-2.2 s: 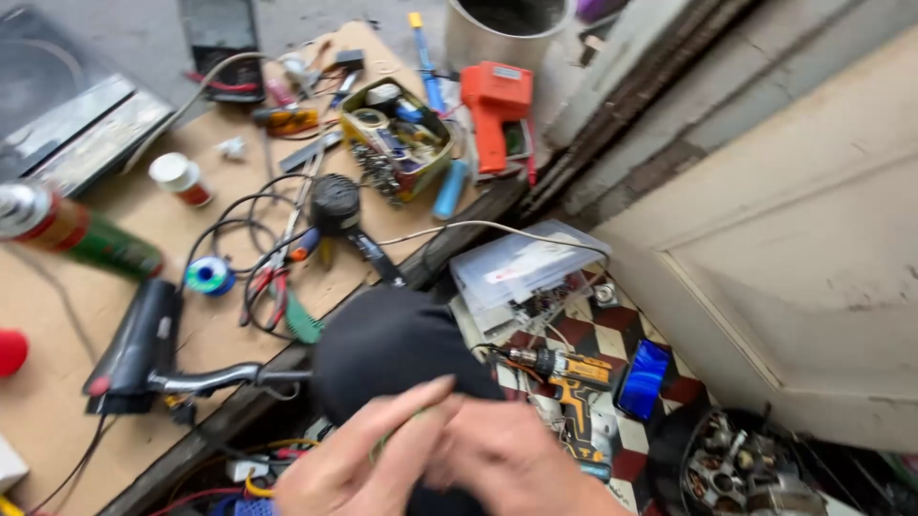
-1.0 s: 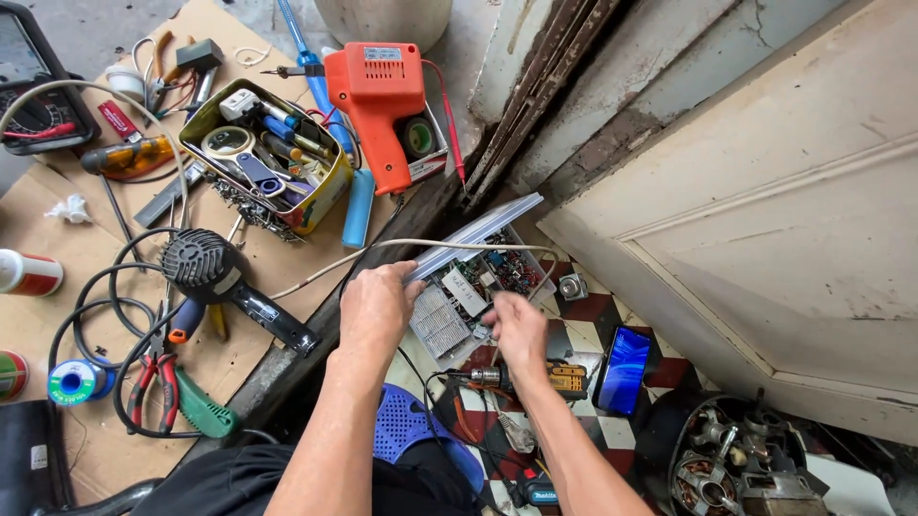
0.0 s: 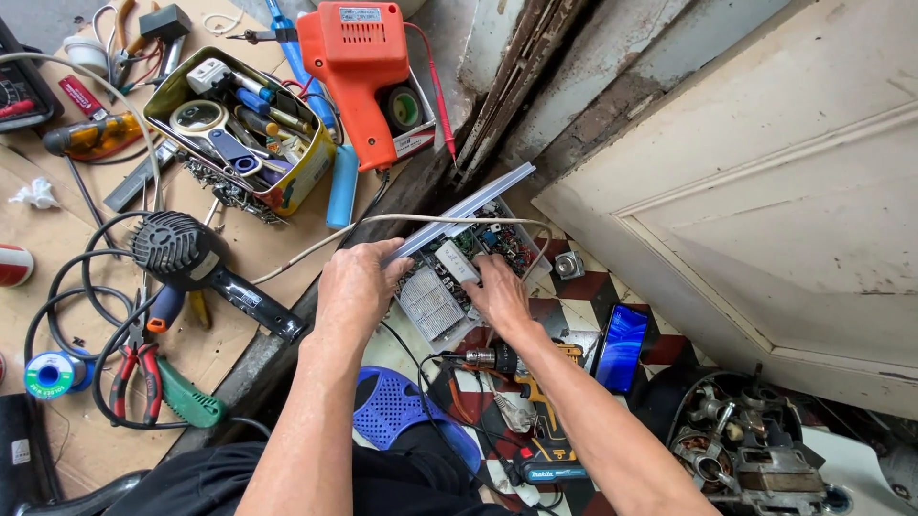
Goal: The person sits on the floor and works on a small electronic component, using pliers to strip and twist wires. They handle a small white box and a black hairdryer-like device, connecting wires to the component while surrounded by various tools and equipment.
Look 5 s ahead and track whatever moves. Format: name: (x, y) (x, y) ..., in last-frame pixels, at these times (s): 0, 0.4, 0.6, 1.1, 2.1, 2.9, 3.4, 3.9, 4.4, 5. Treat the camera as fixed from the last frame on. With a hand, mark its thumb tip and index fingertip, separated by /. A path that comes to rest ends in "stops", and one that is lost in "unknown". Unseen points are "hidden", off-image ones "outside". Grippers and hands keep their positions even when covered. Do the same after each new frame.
small white rectangular block: (456, 264) (456, 264) (456, 264) (456, 264) (456, 264) (456, 264) (454, 268) (485, 251) (468, 252) (462, 249)
right hand: (463, 291)/(472, 270) (468, 310)/(465, 306) (466, 307)/(467, 299) (466, 302)/(467, 297) (482, 294)/(483, 286) (473, 282)/(474, 266) (460, 298)/(470, 279) (485, 279)/(499, 261) (470, 271)/(474, 255) (443, 257)/(451, 238)

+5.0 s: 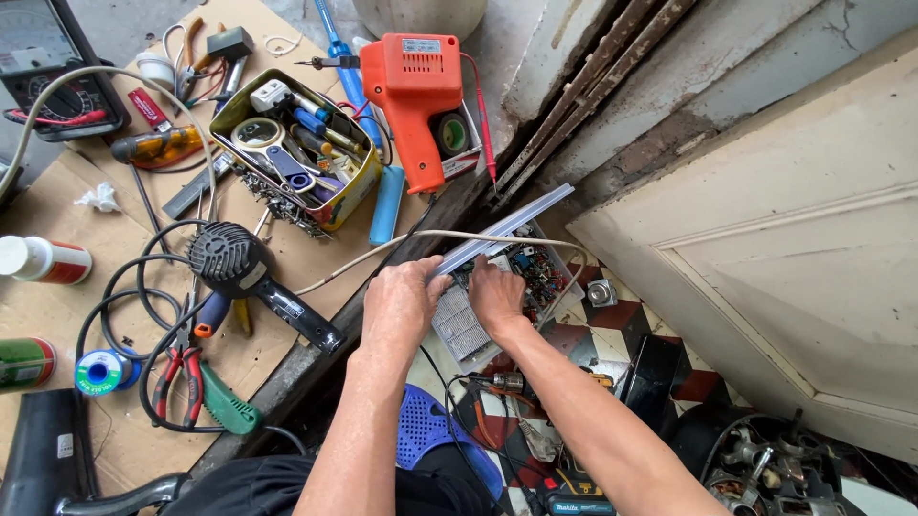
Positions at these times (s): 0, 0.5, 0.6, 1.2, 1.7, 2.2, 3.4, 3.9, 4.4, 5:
clear plastic parts box with hinged lid: (499, 268) (499, 270) (499, 270) (500, 270) (498, 268) (497, 270) (502, 278) (503, 325) stops
left hand: (443, 280)/(443, 258) (444, 281)/(444, 260) (443, 280)/(443, 260) (444, 280)/(443, 260) (442, 281)/(441, 259) (443, 281)/(443, 260) (445, 299)/(448, 272) (416, 501)/(433, 470) outside outside
right hand: (474, 278)/(483, 260) (486, 286)/(491, 280) (478, 282)/(493, 278) (476, 276)/(479, 265) (480, 273)/(487, 266) (489, 265)/(478, 270) (510, 315)/(508, 320) (440, 433)/(451, 433) outside outside

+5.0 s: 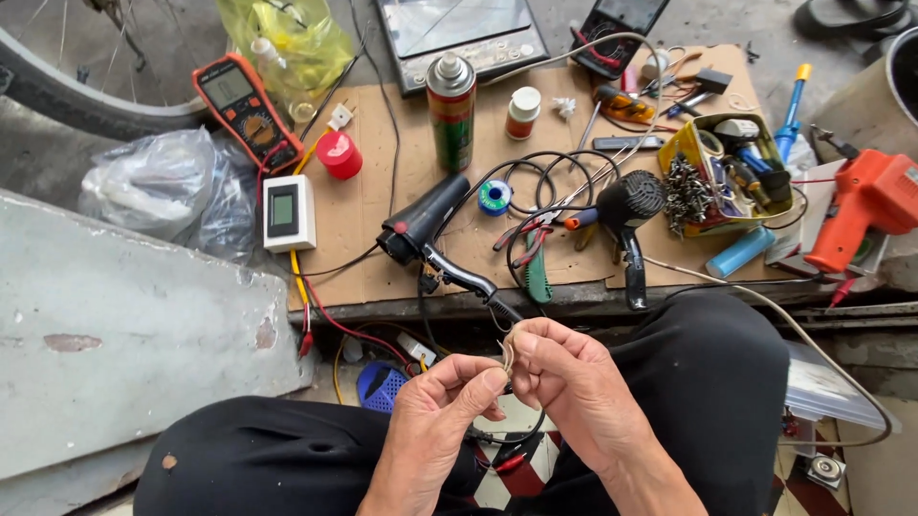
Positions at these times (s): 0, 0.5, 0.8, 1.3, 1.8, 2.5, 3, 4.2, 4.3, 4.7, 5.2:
small component with pale wire leads: (508, 354) (493, 368) (485, 371) (478, 376) (477, 377) (471, 373) (466, 378) (457, 376) stops
left hand: (499, 375)/(506, 377) (484, 381)/(490, 378) (476, 383)/(486, 378) (469, 391)/(472, 388) (465, 391)/(469, 389) (463, 385)/(470, 386) (438, 371)/(469, 368) (442, 373)/(441, 344) (443, 374)/(442, 345) (437, 365)/(443, 361) (430, 360)/(455, 367)
right hand: (517, 339)/(513, 354) (504, 353)/(502, 359) (503, 347)/(493, 363) (498, 358)/(485, 363) (493, 360)/(484, 376) (491, 355)/(477, 361) (488, 358)/(482, 365) (478, 380)/(473, 378) (478, 381)/(472, 378) (476, 381)/(467, 378) (471, 376)/(465, 388)

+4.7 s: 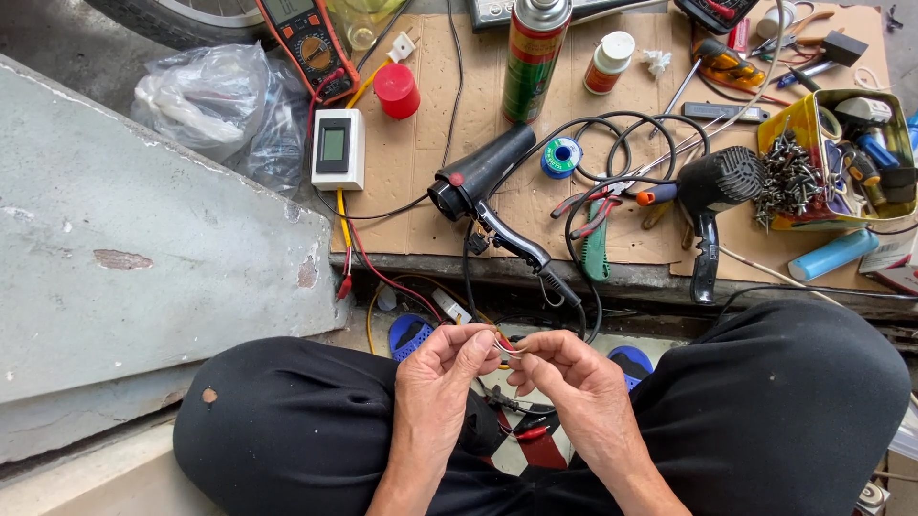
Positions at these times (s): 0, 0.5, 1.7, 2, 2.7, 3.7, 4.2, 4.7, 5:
small component with pale wire leads: (505, 347) (506, 351) (508, 353) (530, 359) (531, 342) (515, 283) stops
left hand: (487, 336)/(492, 332) (482, 330)/(506, 340) (504, 348)/(505, 351) (525, 362)/(525, 366) (531, 350)/(530, 369) (513, 296)/(517, 293) (516, 295)/(520, 298) (509, 289)/(511, 290) (511, 289)/(516, 291)
right hand: (526, 359)/(516, 354) (522, 352)/(513, 364) (517, 353)/(516, 359) (540, 354)/(536, 360) (539, 327)/(537, 340) (520, 292)/(514, 293) (521, 292)/(516, 293) (523, 276)/(517, 275) (525, 278)/(515, 285)

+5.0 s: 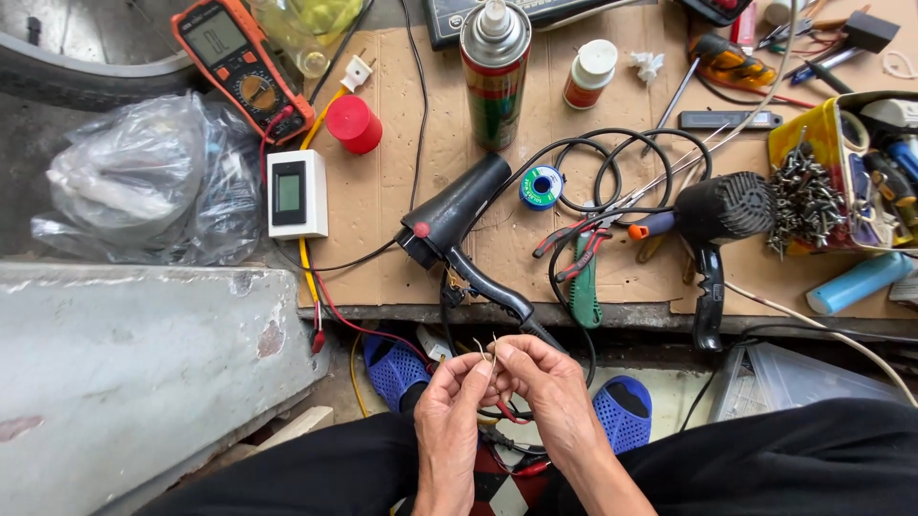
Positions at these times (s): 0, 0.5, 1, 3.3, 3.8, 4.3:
small component with pale wire leads: (488, 354) (490, 370) (489, 371) hidden hidden (462, 314)
black hair dryer rear housing with grille: (720, 219) (720, 219) (720, 219) (751, 232) (747, 209) (740, 209)
left hand: (485, 363)/(492, 361) (489, 381)/(494, 376) (487, 383)/(493, 374) unknown
right hand: (500, 348)/(491, 354) (504, 368)/(494, 370) (505, 371)/(493, 377) (734, 310)/(755, 287) (743, 283)/(777, 252) (839, 447)/(840, 385)

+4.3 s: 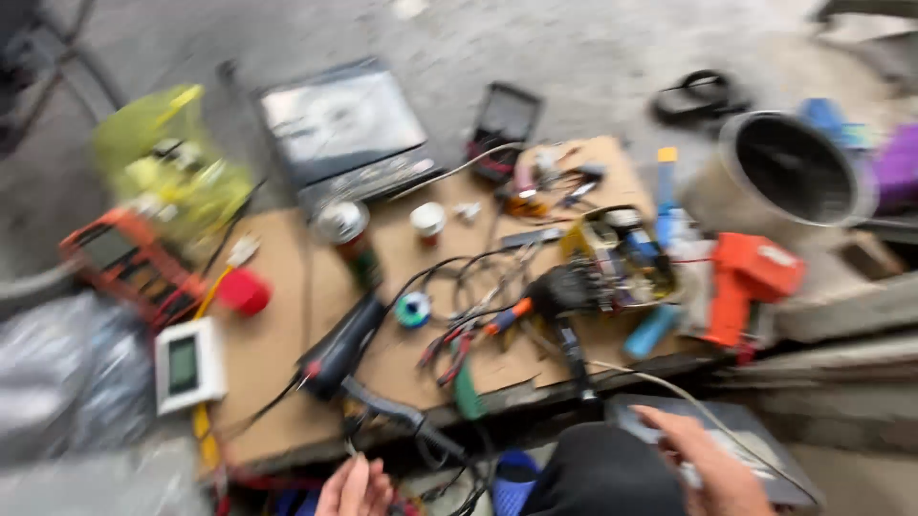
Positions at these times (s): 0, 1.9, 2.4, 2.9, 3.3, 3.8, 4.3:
small component with pale wire leads: (353, 451) hidden (381, 512) (339, 502) (323, 494) (344, 497) (343, 509)
orange-handled cutting pliers: hidden outside outside (501, 497) (426, 440) (399, 454) (392, 464)
right hand: (653, 470)/(634, 420) outside outside unknown

